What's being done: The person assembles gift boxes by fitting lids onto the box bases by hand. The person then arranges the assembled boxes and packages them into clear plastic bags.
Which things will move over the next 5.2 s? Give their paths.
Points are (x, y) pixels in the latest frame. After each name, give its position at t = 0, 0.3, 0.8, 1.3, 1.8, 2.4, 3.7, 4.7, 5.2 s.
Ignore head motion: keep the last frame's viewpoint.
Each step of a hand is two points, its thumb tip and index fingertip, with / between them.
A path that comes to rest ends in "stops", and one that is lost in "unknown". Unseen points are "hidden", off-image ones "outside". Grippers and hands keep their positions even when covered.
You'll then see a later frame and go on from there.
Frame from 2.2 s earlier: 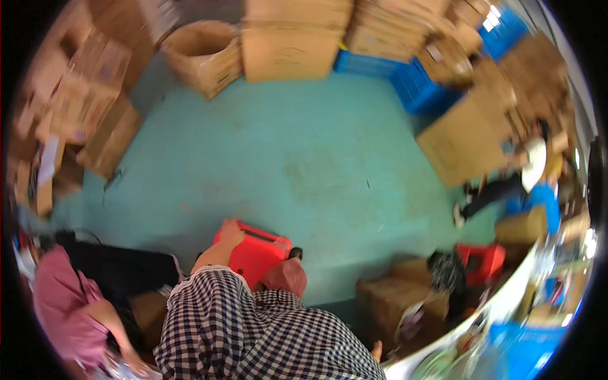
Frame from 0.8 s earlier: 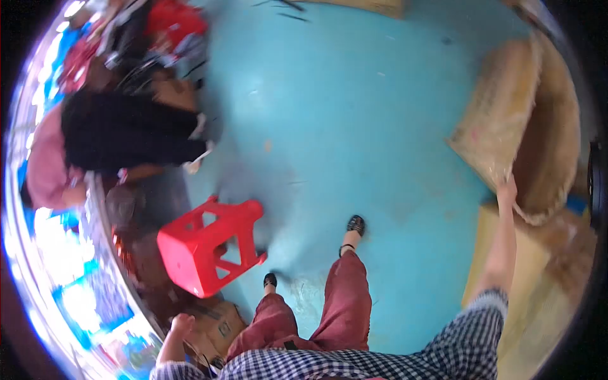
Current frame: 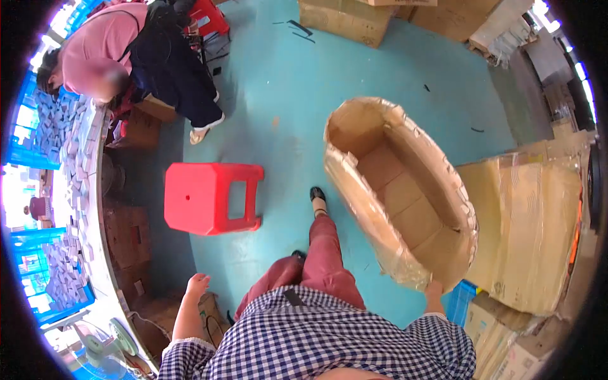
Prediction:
large open cardboard carton: (399, 190) (379, 284) hidden hidden hidden hidden (183, 365) stops
pink box base with black insert: hidden hidden hidden (78, 261) (75, 248) hidden (86, 287) (76, 280) (72, 277)
light blue box lid: hidden hidden hidden (85, 239) (85, 239) hidden (92, 266) (81, 259) (79, 256)
left hand: (209, 276)/(206, 274) (199, 300)/(200, 301) (151, 286)/(151, 280) (109, 276)/(106, 276) (90, 243)/(84, 250) (98, 264)/(95, 275) (98, 276)/(93, 286) (90, 278)/(85, 287) (88, 274)/(82, 276)
right hand: (426, 285)/(427, 285) (403, 331)/(406, 331) (355, 155)/(358, 160) (120, 208)/(120, 193) (61, 177)/(59, 171) (61, 172)/(60, 168) (85, 271)/(89, 273) (79, 245)/(76, 249) (81, 251)/(78, 252)

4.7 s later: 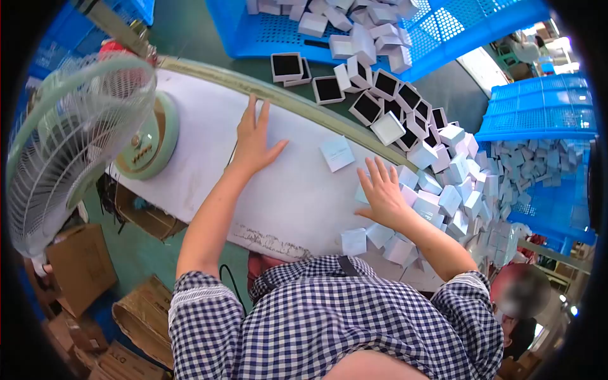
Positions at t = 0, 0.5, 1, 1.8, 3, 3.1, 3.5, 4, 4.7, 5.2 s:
pink box base with black insert: (293, 136) (314, 109) (331, 160) (391, 128) hidden hidden hidden hidden hidden hidden
light blue box lid: (336, 154) (348, 140) (329, 157) (379, 126) hidden hidden hidden hidden hidden hidden
pink box base with black insert: (287, 66) (287, 66) (287, 66) (305, 91) (319, 158) (341, 157) hidden hidden hidden hidden
light blue box lid: (365, 193) (365, 193) (365, 193) (365, 193) (323, 154) (344, 151) hidden hidden hidden hidden
light blue box lid: hidden hidden hidden hidden hidden hidden hidden hidden (504, 168) (492, 186)
small pale pink box: hidden hidden hidden hidden (453, 136) (453, 136) (453, 136) (459, 163) (454, 114) (449, 88)
left hand: (282, 141)/(269, 102) (295, 136)/(301, 99) (317, 177)/(323, 139) (302, 130)/(308, 103) (317, 163)/(332, 123) (344, 146)/(360, 105) (444, 153)/(467, 128) (458, 169)/(468, 159) (446, 141)/(457, 131) (455, 139)/(465, 128)
right hand: (358, 210)/(363, 171) (350, 164)/(356, 144) (329, 178)/(317, 161) (386, 137)/(388, 126) (337, 173)/(328, 150) (355, 173)/(357, 146) (494, 219)/(509, 213) (495, 187)/(502, 186) (505, 167)/(507, 164) (491, 192)/(493, 178)

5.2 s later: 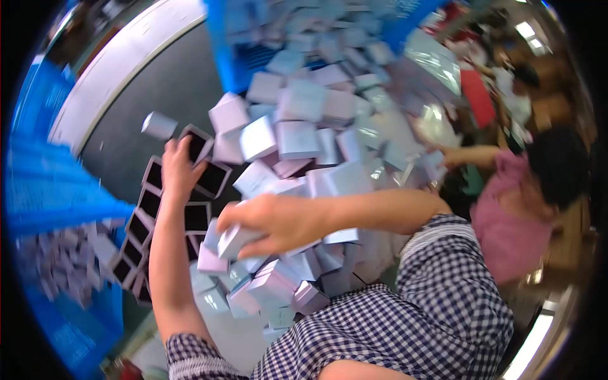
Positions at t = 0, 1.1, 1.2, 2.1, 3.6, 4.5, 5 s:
pink box base with black insert: (195, 144) (201, 368) (232, 365) (235, 349) hidden hidden hidden
light blue box lid: (237, 240) outside (238, 367) (233, 345) hidden hidden hidden
pink box base with black insert: hidden (207, 369) (199, 367) (200, 360) (200, 320) stops
left hand: (201, 162)/(190, 136) (216, 371)/(191, 370) (243, 366)/(216, 366) (232, 362)/(203, 361) (210, 326)/(200, 320) stops
right hand: (245, 255)/(222, 231) outside/(257, 377) (248, 376)/(233, 362) (245, 346)/(233, 343) (235, 100)/(245, 81) (336, 53)/(344, 33) (342, 66)/(340, 47)

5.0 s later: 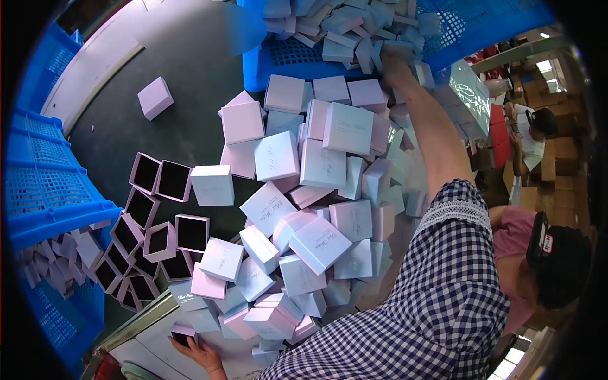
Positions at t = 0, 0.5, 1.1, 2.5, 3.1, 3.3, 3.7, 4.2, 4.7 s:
pink box base with black insert: (183, 335) (187, 327) (193, 369) (180, 353) hidden hidden hidden hidden hidden
light blue box lid: hidden (241, 246) (174, 350) (176, 345) hidden hidden hidden hidden hidden
pink box base with black insert: (128, 298) (128, 298) (128, 298) (127, 299) (170, 353) (170, 354) (172, 354) (177, 349) (205, 347)
light blue box lid: hidden hidden hidden hidden (173, 342) (172, 350) (172, 349) (177, 343) (205, 340)
left hand: (196, 343)/(186, 333) (198, 339)/(189, 331) (205, 370)/(188, 370) (142, 307)/(121, 301) (181, 351)/(149, 344) (183, 350)/(151, 343) (185, 349)/(150, 342) (190, 351)/(157, 338) (161, 299)/(144, 287)
right hand: (381, 79)/(381, 57) (240, 229)/(202, 197) (188, 353)/(167, 348) (192, 352)/(188, 350) (172, 344)/(159, 333) (186, 357)/(157, 348) (185, 353)/(158, 347) (193, 341)/(172, 345) (220, 353)/(193, 338)

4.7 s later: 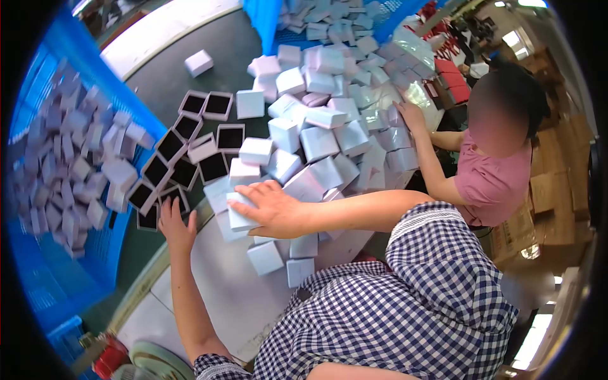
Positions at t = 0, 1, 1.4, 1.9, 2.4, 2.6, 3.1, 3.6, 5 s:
pink box base with black insert: (149, 217) (176, 250) (184, 246) (212, 257) (212, 264) (211, 258) hidden hidden hidden
light blue box lid: hidden hidden (341, 27) (192, 247) (208, 259) (209, 252) hidden hidden hidden
pink box base with black insert: hidden (148, 219) (148, 219) (148, 219) (148, 219) (148, 219) (153, 232) (176, 247) (227, 292)
left hand: (190, 213)/(176, 199) (193, 248)/(181, 234) (197, 252)/(189, 239) (224, 266)/(178, 262) (225, 270)/(193, 253) (179, 254)/(143, 239) (163, 235)/(144, 227) (189, 252)/(169, 244) (240, 291)/(206, 281)
right hand: (255, 234)/(231, 203) (345, 61)/(347, 62) (347, 39)/(344, 35) (180, 250)/(182, 239) (223, 266)/(199, 248) (231, 271)/(199, 252) (332, 39)/(345, 18) (342, 31)/(344, 20) (233, 288)/(211, 279)

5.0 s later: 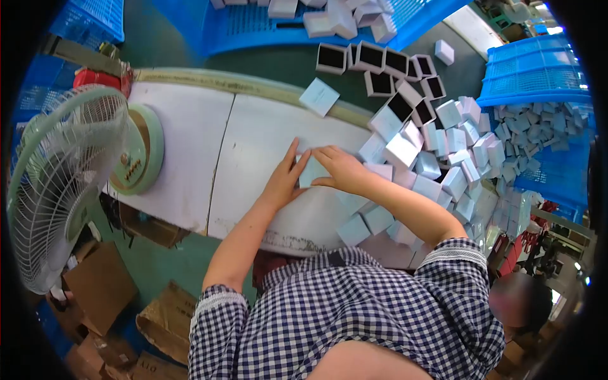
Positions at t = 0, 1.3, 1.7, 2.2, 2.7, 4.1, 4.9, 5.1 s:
pink box base with black insert: (331, 58) (329, 116) (330, 123) (327, 120) (470, 170) hidden hidden hidden
light blue box lid: (319, 97) (348, 95) (337, 110) (334, 116) (482, 170) hidden hidden hidden
pink box base with black insert: hidden (370, 57) (370, 57) (370, 57) (397, 61) (324, 55) (256, 177) (279, 197)
light blue box lid: hidden hidden hidden hidden hidden (501, 130) (295, 98) (294, 101)
left hand: (307, 188)/(309, 151) (326, 128)/(333, 90) (329, 129)/(335, 89) (320, 132)/(331, 96) (377, 83)/(401, 59) (321, 79)/(328, 64) (261, 190)/(256, 166) (280, 212)/(280, 180)
right hand: (315, 180)/(309, 154) (351, 120)/(353, 91) (344, 130)/(331, 103) (334, 136)/(330, 110) (461, 181)/(483, 165) (501, 135)/(511, 126) (296, 137)/(292, 101) (293, 121)/(294, 90)

